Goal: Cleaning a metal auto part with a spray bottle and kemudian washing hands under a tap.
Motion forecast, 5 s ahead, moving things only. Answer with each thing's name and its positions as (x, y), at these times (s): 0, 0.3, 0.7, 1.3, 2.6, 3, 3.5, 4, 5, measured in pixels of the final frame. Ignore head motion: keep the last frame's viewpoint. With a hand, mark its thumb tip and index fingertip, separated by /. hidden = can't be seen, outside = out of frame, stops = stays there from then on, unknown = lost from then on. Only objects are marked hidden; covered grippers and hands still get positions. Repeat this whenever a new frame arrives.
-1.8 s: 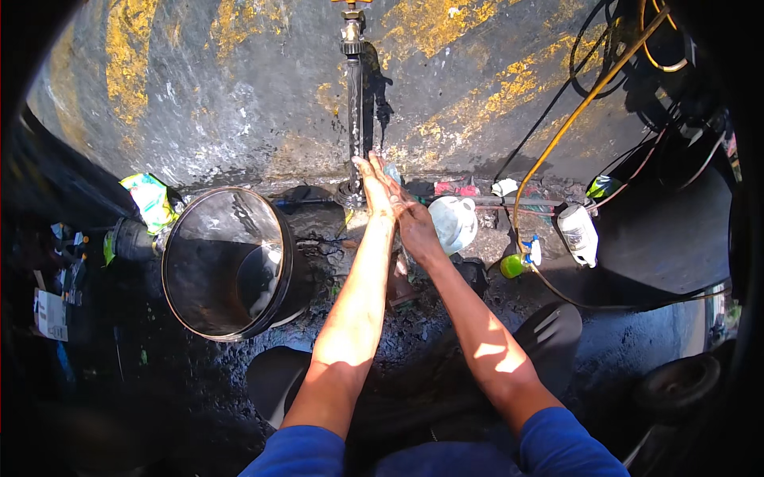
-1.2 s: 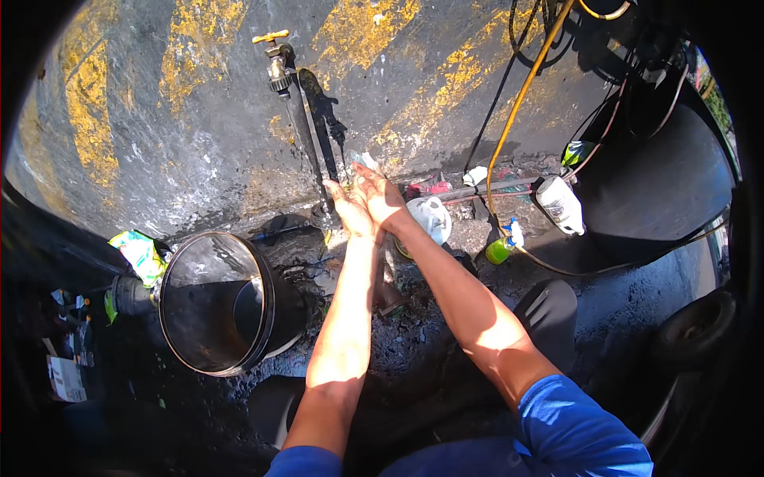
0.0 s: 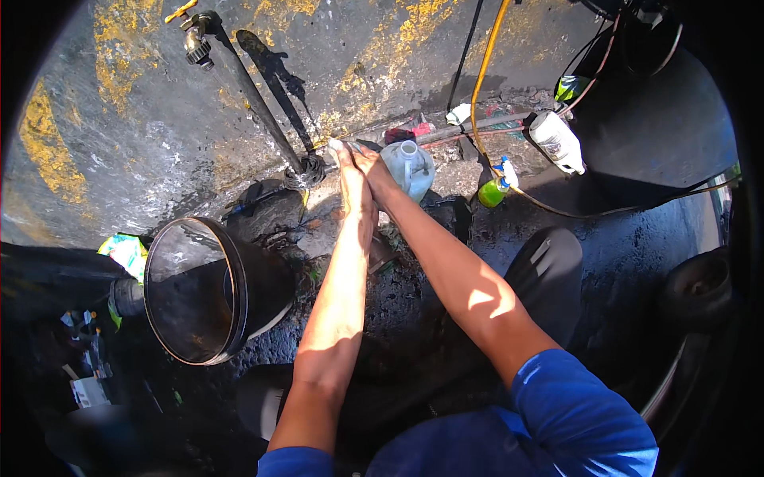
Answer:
rusty curved metal pipe part: (380, 250) (380, 250) (369, 242) (363, 231) (358, 226) (366, 227) (355, 231) stops
small blue scrubbing sheet: (338, 147) (362, 220) (413, 239) (375, 215) (375, 229) (389, 223) (376, 235) (379, 232) (370, 232)
left hand: (321, 150)/(340, 146) (333, 187)/(345, 194) (390, 248)/(370, 263) (348, 215)/(370, 216) (346, 221)/(370, 222) (355, 216)/(382, 216) (360, 221)/(384, 223) (356, 223)/(382, 231) (353, 218)/(377, 223)
right hand: (349, 146)/(332, 146) (360, 206)/(362, 203) (412, 231)/(425, 218) (382, 233)/(373, 212) (377, 225)/(378, 233) (397, 228)/(390, 212) (378, 241)/(384, 244) (378, 233)/(379, 240) (379, 243)/(379, 237)

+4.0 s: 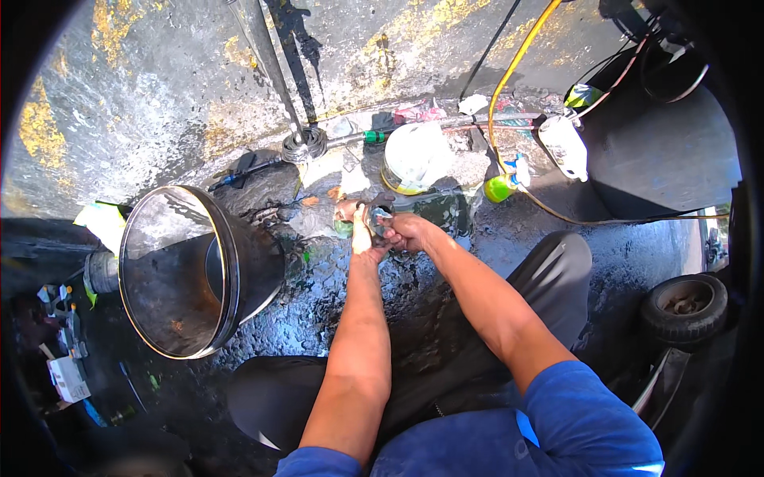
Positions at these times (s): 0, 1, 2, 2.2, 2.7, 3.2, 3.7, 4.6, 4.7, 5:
small blue scrubbing sheet: (381, 216) (372, 215) (378, 215) (371, 216) (378, 219) (382, 218) (385, 225) (381, 230) (382, 233) (381, 237)
right hand: (380, 217)/(380, 225) (380, 229)/(381, 222) (395, 237)/(392, 228) (387, 236)/(386, 225) (390, 226)/(389, 218) (387, 237)/(386, 235) (391, 238)/(397, 239) (383, 233)/(381, 238) (392, 242)/(392, 242) (389, 246)/(389, 245)

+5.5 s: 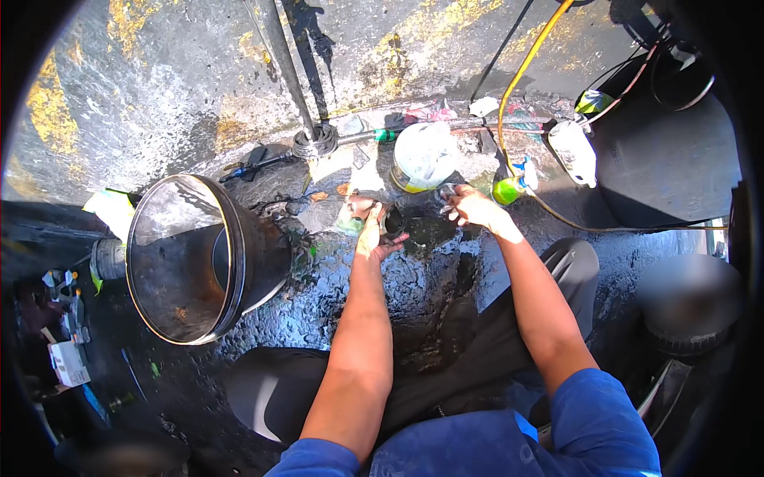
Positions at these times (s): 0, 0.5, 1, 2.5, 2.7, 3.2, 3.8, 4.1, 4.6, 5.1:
rusty curved metal pipe part: (370, 210) (363, 209) (365, 214) (354, 226) (355, 226) (356, 229) (352, 226) (352, 226) (363, 234) (357, 225)
small blue scrubbing sheet: (448, 196) (393, 209) (439, 217) (378, 206) (377, 210) (380, 217) (403, 196) (377, 208) (390, 231) (387, 208)
left hand: (378, 200)/(394, 211) (368, 195)/(387, 201) (380, 236)/(359, 243) (357, 249)/(332, 229) (357, 248)/(333, 228) (357, 253)/(331, 230) (355, 250)/(328, 231) (356, 249)/(330, 230) (359, 255)/(341, 228) (359, 246)/(335, 226)
right hand: (447, 199)/(446, 203) (406, 225)/(399, 219) (438, 219)/(430, 217) (390, 211)/(380, 207) (386, 213)/(388, 214) (381, 217)/(382, 223) (402, 211)/(403, 213) (376, 218)/(382, 224) (380, 223)/(383, 237) (397, 212)/(396, 225)

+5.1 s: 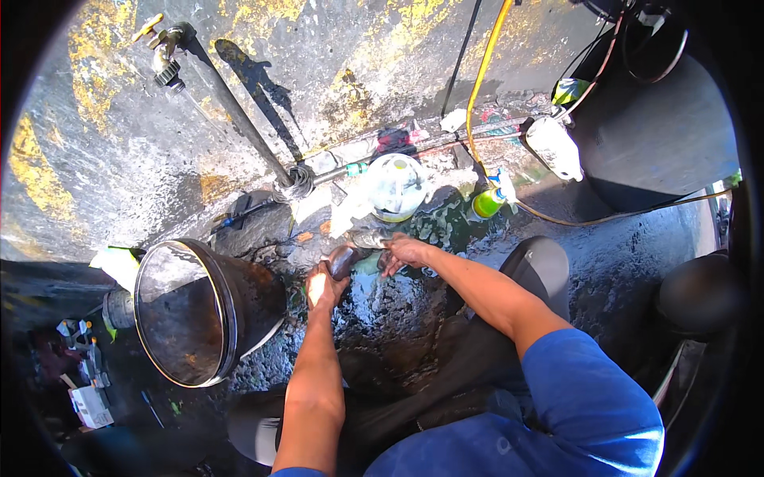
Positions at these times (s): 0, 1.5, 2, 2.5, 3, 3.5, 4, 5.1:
rusty curved metal pipe part: (344, 259) (337, 250) (340, 250) (349, 248) (347, 248) (350, 248) (349, 248) (342, 242)
small blue scrubbing sheet: (369, 240) (352, 254) (359, 261) (382, 269) (368, 260) (375, 260) (393, 253) (359, 250)
left hand: (348, 279)/(324, 262) (337, 245)/(361, 242) (342, 245)/(366, 247) (356, 239)/(372, 241) (349, 240)/(367, 241) (356, 239)/(367, 248) (354, 237)/(367, 242) (342, 234)/(366, 232)
right hand: (378, 243)/(381, 255) (350, 274)/(361, 271) (358, 277)/(369, 278) (380, 263)/(379, 270) (371, 274)/(383, 271) (386, 270)/(388, 268) (409, 255)/(406, 253) (363, 261)/(365, 256)

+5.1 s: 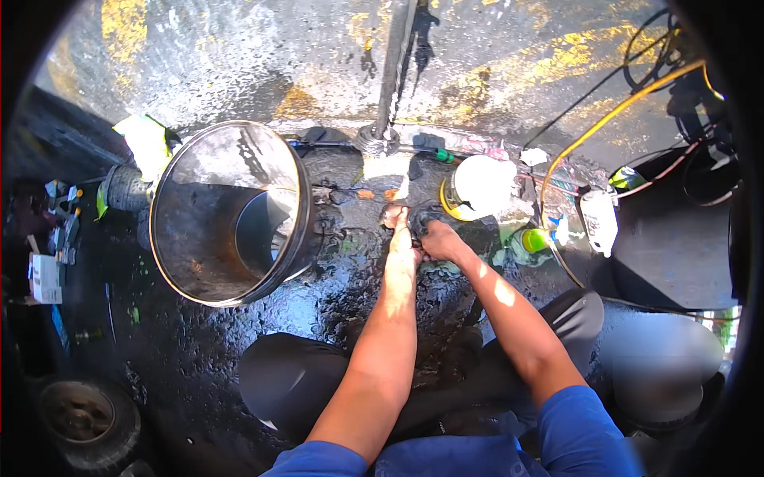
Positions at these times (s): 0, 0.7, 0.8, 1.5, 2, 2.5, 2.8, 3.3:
small blue scrubbing sheet: (419, 229) (428, 242) (430, 241) (429, 237) (474, 240) (430, 238) (425, 244) (435, 245)
left hand: (402, 208)/(423, 216) (418, 214)/(429, 230) (417, 214)/(426, 231) (411, 211)/(420, 222) (418, 212)/(417, 228) (417, 210)/(418, 230) (417, 217)/(422, 238) (415, 215)/(411, 226)
right hand: (420, 241)/(419, 237) (419, 233)/(423, 238) (424, 238)/(426, 241) (439, 251)/(443, 249) (481, 245)/(485, 250) (434, 245)/(435, 251) (422, 245)/(420, 251) (444, 253)/(441, 251)

